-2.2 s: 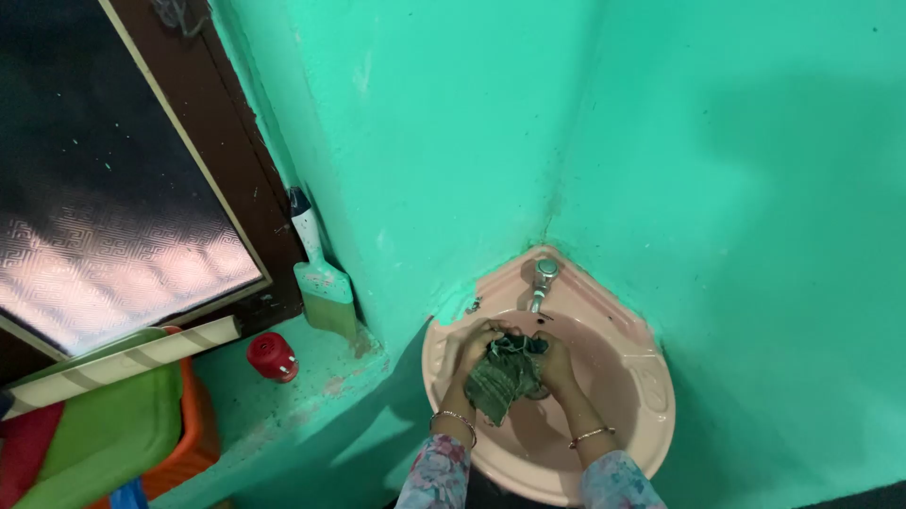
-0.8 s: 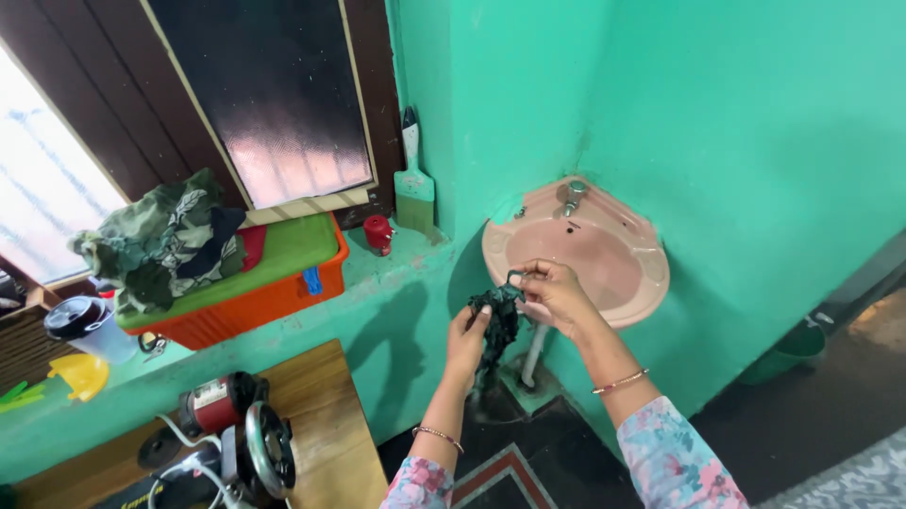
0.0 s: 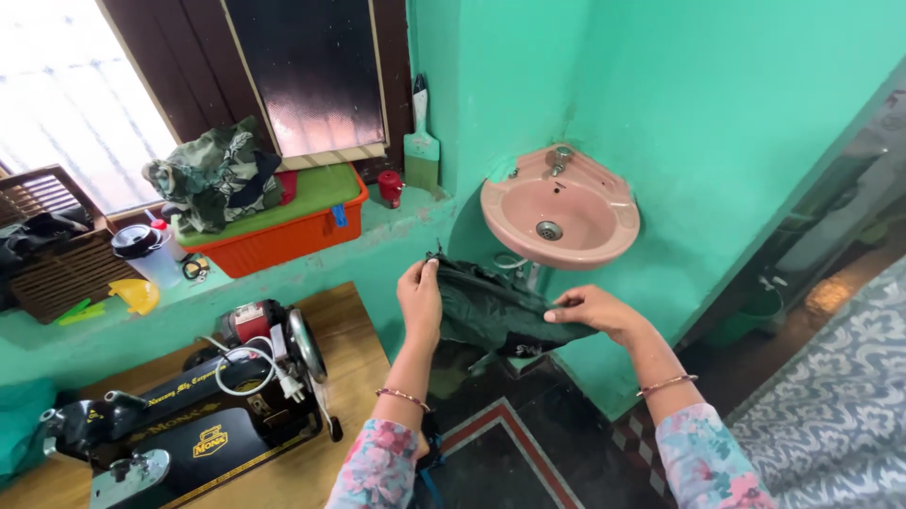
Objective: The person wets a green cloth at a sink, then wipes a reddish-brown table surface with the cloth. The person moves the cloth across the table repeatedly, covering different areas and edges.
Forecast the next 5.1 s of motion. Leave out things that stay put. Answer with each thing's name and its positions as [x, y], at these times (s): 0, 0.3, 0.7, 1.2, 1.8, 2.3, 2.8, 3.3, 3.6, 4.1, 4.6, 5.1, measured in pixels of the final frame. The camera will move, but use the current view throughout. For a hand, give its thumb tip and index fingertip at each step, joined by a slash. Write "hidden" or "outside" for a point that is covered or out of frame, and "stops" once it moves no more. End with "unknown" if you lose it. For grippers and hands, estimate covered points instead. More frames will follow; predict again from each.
green patchwork cloth: [493, 311] [477, 336] [485, 359] [572, 469] outside outside outside outside outside outside outside outside
left hand: [432, 260]/[436, 276] [420, 276]/[414, 280] [427, 298]/[427, 300] [538, 333]/[532, 350] outside outside outside outside outside outside outside outside
right hand: [550, 319]/[552, 312] [558, 314]/[564, 293] [571, 359]/[565, 326] [709, 488]/[722, 457] outside unknown

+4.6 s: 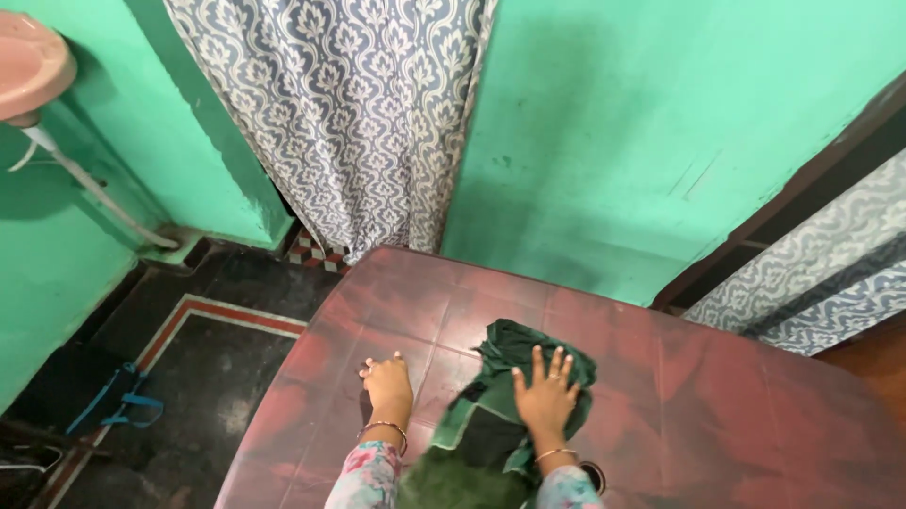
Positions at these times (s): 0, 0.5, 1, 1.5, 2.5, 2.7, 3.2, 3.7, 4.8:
green patchwork cloth: [498, 417] [567, 403] [471, 396] [601, 407] [555, 453] [651, 485] [677, 473] [694, 461] [692, 414]
left hand: [393, 371]/[393, 354] [400, 403]/[394, 346] [396, 400]/[393, 347] [394, 394]/[389, 341] [483, 408]/[490, 366] [539, 416]/[535, 372] [588, 434]/[576, 366] [592, 451]/[581, 364] [603, 456]/[585, 365]
right hand: [516, 371]/[540, 345] [578, 347]/[617, 336] [437, 355]/[436, 324] [627, 371]/[662, 359] [577, 436]/[604, 405] [688, 474]/[726, 453] [674, 425]/[715, 408] [713, 418]/[735, 389] [706, 353]/[735, 334]

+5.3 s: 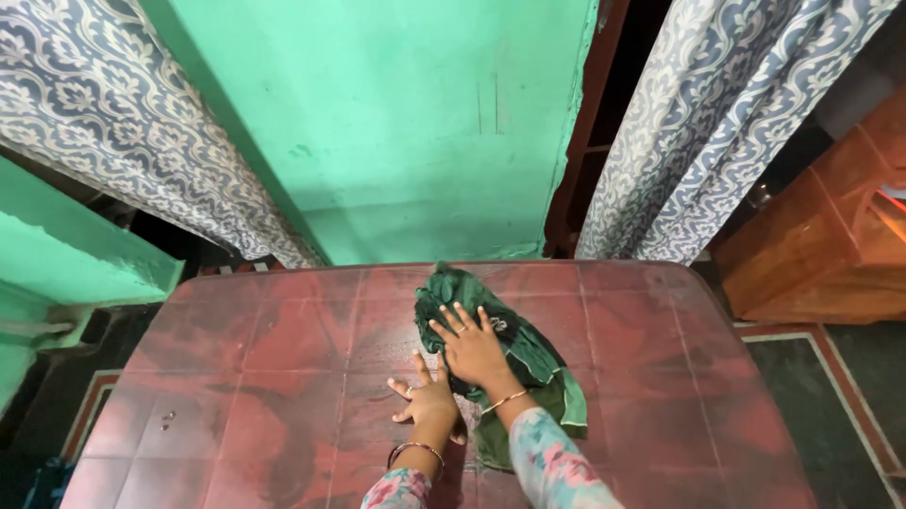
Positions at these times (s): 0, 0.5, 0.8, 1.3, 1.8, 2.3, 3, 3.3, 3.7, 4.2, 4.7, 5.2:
green patchwork cloth: [510, 361] [608, 344] [612, 347] [649, 437] [613, 465] [397, 476] [453, 470] [364, 453] [412, 458] [540, 414] [585, 396] [598, 362]
left hand: [464, 441]/[441, 350] [464, 443]/[441, 349] [464, 440]/[438, 348] [465, 442]/[446, 360] [404, 445]/[378, 405] [328, 463]/[275, 423] [304, 489]/[273, 403] [300, 495]/[283, 401] [301, 488]/[284, 396] [436, 404]/[397, 349] [430, 400]/[406, 323] [430, 405]/[401, 322]
right hand: [445, 349]/[433, 321] [615, 299]/[638, 272] [624, 319]/[650, 293] [654, 424]/[684, 397] [604, 460]/[646, 444] [370, 482]/[383, 432] [424, 416]/[454, 386] [325, 435]/[329, 397] [436, 409]/[440, 380] [590, 386]/[606, 360] [615, 341]/[656, 327] [616, 295]/[648, 276]

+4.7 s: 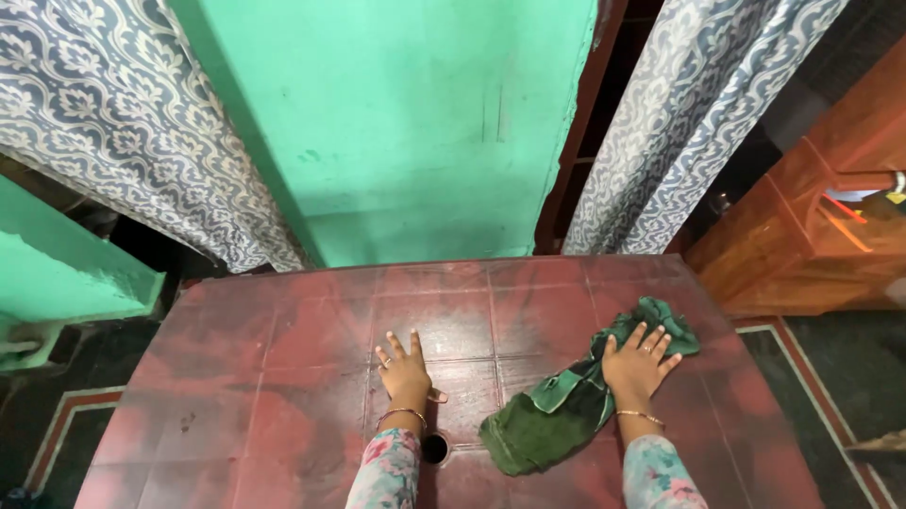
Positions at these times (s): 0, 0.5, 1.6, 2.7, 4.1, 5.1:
green patchwork cloth: [585, 389] [596, 356] [517, 362] [314, 340] [329, 334] [324, 376]
left hand: [439, 397]/[412, 324] [440, 401]/[408, 322] [253, 402]/[225, 380] [236, 418]/[211, 394] [240, 411]/[216, 387] [246, 403]/[219, 383]
right hand: [611, 335]/[648, 320] [610, 292]/[638, 273] [403, 340]/[427, 308] [213, 349]/[209, 328] [272, 317]/[284, 288] [300, 383]/[290, 354]

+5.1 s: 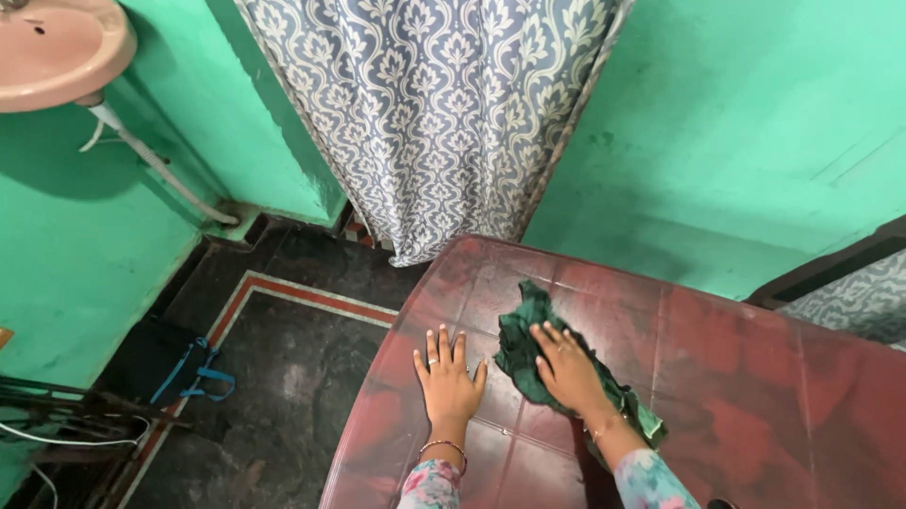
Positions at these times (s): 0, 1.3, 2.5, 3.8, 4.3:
green patchwork cloth: [566, 365] [544, 324] [656, 361] [738, 363] [828, 407]
left hand: [485, 363]/[460, 333] [488, 360]/[463, 330] [596, 377]/[577, 350] [600, 369]/[584, 336] [698, 381]/[683, 347]
right hand: [536, 362]/[533, 329] [513, 306]/[520, 278] [626, 317]/[633, 290] [651, 324]/[655, 290] [825, 353]/[850, 334]

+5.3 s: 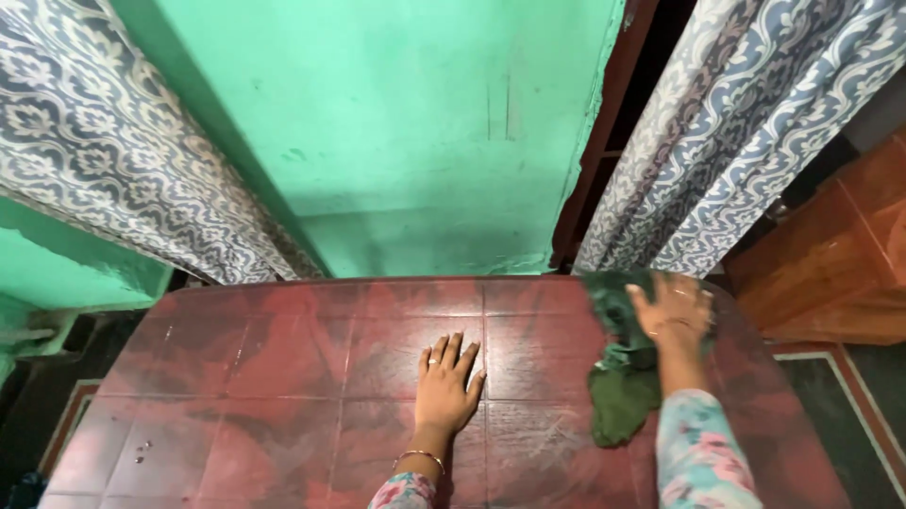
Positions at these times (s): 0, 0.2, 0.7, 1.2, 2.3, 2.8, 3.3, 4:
green patchwork cloth: [634, 346] [654, 345] [583, 366] [476, 405] [301, 343] [319, 340] [326, 360] [275, 481]
left hand: [483, 372]/[475, 343] [482, 372]/[472, 342] [481, 386]/[471, 345] [282, 396]/[256, 367] [241, 399]/[218, 373] [226, 397]/[206, 376] [224, 400]/[202, 374] outside/[136, 493]
right hand: [630, 287]/[659, 267] [659, 296]/[704, 283] [564, 339]/[588, 313] [439, 373]/[463, 343] [202, 330]/[224, 299] [283, 316]/[306, 282] [277, 369]/[294, 329] outside/[214, 490]

